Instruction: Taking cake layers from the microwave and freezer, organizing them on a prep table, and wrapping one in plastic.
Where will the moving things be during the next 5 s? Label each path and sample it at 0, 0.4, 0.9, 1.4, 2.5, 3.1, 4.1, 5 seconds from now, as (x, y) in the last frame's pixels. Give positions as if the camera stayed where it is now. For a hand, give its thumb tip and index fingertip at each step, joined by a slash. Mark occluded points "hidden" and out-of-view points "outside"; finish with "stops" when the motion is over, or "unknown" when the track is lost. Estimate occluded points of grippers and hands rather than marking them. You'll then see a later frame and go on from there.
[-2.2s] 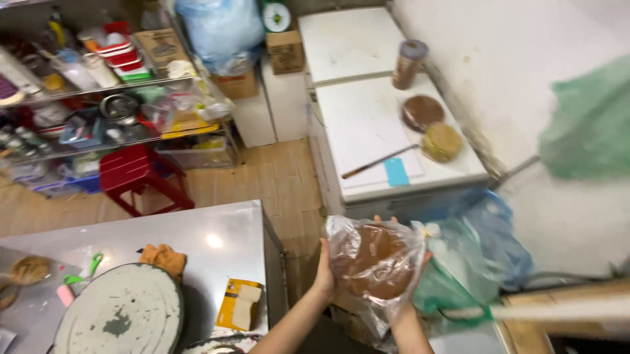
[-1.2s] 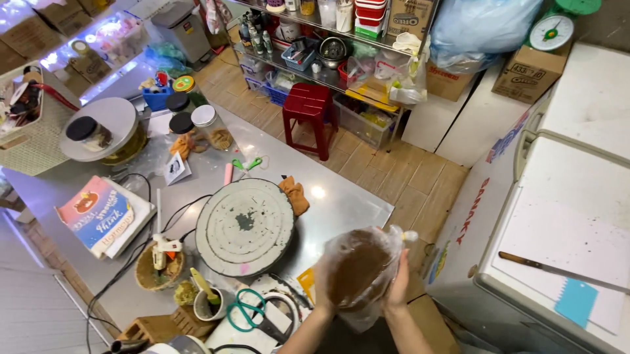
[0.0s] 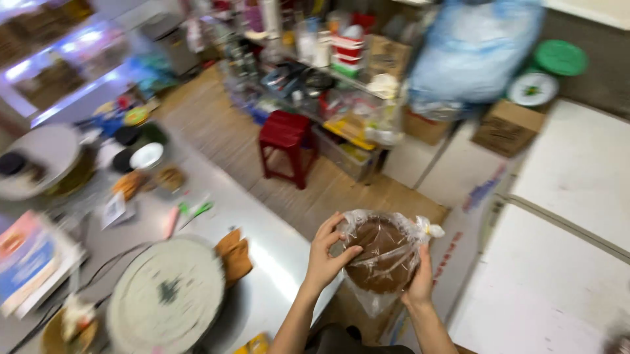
small chocolate cake layer in plastic bag: (379, 255) (500, 261) (523, 262) (570, 275) (599, 219) outside stops
left hand: (358, 250)/(346, 243) (479, 239)/(480, 211) (592, 275)/outside outside outside (605, 250)/(610, 240) (598, 227)/(598, 229) (586, 276)/(615, 291)
right hand: (423, 242)/(406, 227) (551, 290)/(540, 272) (530, 295)/(529, 290) (590, 298)/(570, 293) (608, 223)/(593, 227) (572, 250)/(584, 255) outside outside

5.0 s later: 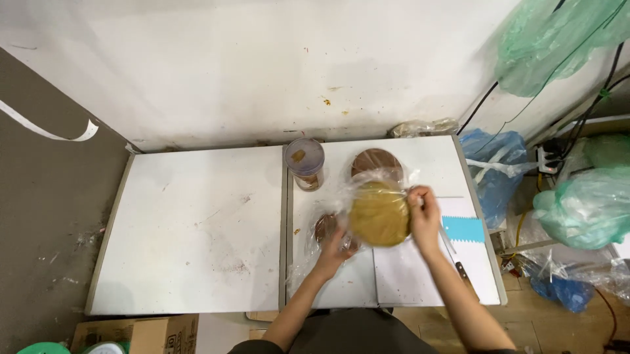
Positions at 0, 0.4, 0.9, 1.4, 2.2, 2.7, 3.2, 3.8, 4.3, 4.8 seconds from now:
small chocolate cake layer in plastic bag: (332, 232) (332, 232) (332, 232) (306, 235) (201, 236) (174, 235) stops
large plastic-wrapped chocolate cake layer: (377, 166) (377, 166) (377, 166) (377, 166) (377, 166) (377, 166) (377, 166) (377, 166) (371, 176) (226, 202)
yellow cake layer in plastic bag: (379, 213) (259, 243) (115, 249) stops
white cutting board: (413, 264) (413, 264) (426, 260) (394, 255) (271, 246) (238, 237) (235, 237) (240, 242) stops
long knife with wooden handle: (455, 260) (455, 260) (452, 255) (423, 246) (309, 251) (264, 246) (266, 251) stops
blue toothed scraper: (463, 229) (463, 229) (467, 239) (435, 229) (312, 223) (272, 217) (277, 223) stops
plastic cup with purple lid: (306, 163) (306, 163) (306, 163) (306, 163) (306, 163) (306, 163) (267, 142) (255, 158) stops
left hand: (354, 251)/(345, 223) (245, 257)/(253, 242) (315, 244)/(304, 217) (329, 259)/(337, 236) (209, 254)/(218, 227) (248, 281)/(231, 249) (244, 291)/(228, 264) (262, 301)/(256, 271) (235, 291)/(224, 263) (149, 271)/(175, 281)
right hand: (409, 195)/(408, 197) (387, 265)/(389, 256) (479, 285)/(504, 286) (445, 269)/(454, 259) (315, 263)/(324, 251) (288, 227)/(305, 215) (260, 159)/(262, 129) (402, 183)/(414, 197) (368, 191)/(389, 188) (240, 214)/(245, 208)

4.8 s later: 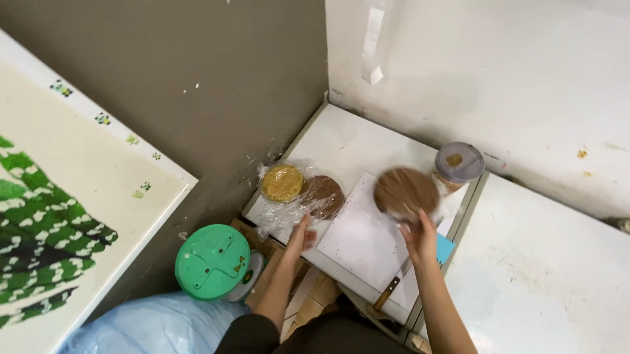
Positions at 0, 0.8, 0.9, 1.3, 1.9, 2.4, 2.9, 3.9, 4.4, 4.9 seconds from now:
small chocolate cake layer in plastic bag: (322, 197) (376, 249) (386, 251) (388, 257) (459, 339) outside (541, 279) hidden hidden hidden
large plastic-wrapped chocolate cake layer: (406, 195) (390, 163) stops
yellow cake layer in plastic bag: (282, 183) (282, 183) (282, 183) (282, 183) (282, 183) (282, 183) (282, 183) (282, 183) (303, 181) (319, 195)
white chest freezer lid: (537, 280) (569, 329) (577, 326) outside outside outside outside outside outside (562, 312)
left hand: (305, 213)/(312, 231) (354, 228)/(360, 228) (367, 233)/(372, 235) (376, 242)/(379, 238) (444, 304)/(443, 292) outside (490, 352)/(496, 327) (461, 337)/(462, 314) (290, 181)/(278, 190) (311, 192)/(290, 177)
right hand: (422, 215)/(420, 209) outside outside outside (505, 349)/(486, 304) outside/(515, 341) (589, 300)/(556, 286) (628, 244)/outside unknown

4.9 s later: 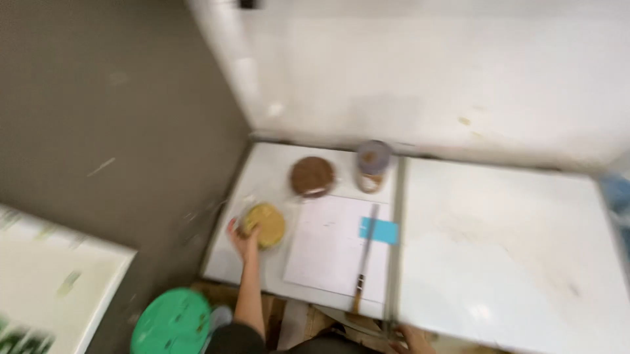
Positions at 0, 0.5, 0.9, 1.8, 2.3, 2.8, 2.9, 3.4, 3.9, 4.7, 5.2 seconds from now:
yellow cake layer in plastic bag: (264, 225) outside outside outside hidden outside outside hidden outside outside outside
left hand: (260, 225)/(235, 217) (490, 348)/(488, 318) outside outside outside outside outside outside outside outside outside

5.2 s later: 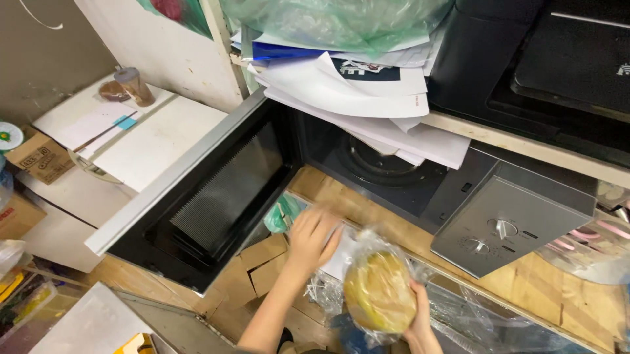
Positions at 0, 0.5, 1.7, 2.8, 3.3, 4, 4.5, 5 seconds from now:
yellow cake layer in plastic bag: (380, 290) (416, 321) (386, 144) hidden hidden hidden hidden hidden
microwave door: (207, 192) (207, 192) (222, 189) (394, 168) (386, 173) stops
silver microwave timer knob: (478, 246) (478, 246) (478, 246) (478, 246) (501, 247) (506, 237) (508, 239) (507, 247)
left hand: (336, 232)/(335, 219) (368, 187)/(386, 173) (173, 277)/(153, 262) (527, 288)/(488, 224) (414, 321)/(411, 296) (393, 313)/(392, 303) stops
right hand: (413, 283)/(393, 273) (452, 321)/(429, 303) (380, 168)/(418, 146) (502, 290)/(516, 279) (493, 244)/(478, 251) (498, 239)/(500, 253) (497, 239)/(504, 256) (471, 282)/(474, 286)

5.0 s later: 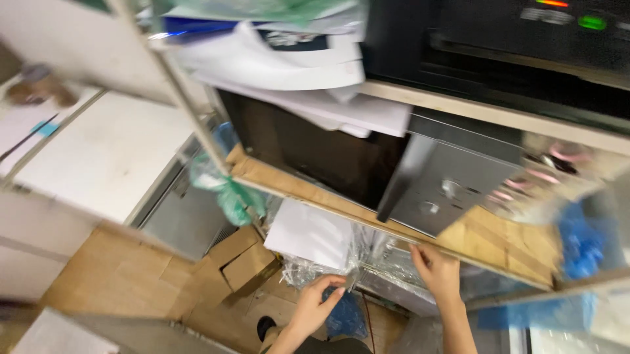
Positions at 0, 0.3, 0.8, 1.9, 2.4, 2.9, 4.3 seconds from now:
left hand: (341, 289)/(342, 279) (334, 289)/(334, 279) (264, 276)/(263, 268) (116, 248)/(120, 247) (39, 233)/(36, 228) outside outside
right hand: (412, 245)/(415, 248) (376, 254)/(378, 255) (315, 264)/(312, 258) (209, 272)/(205, 265) unknown

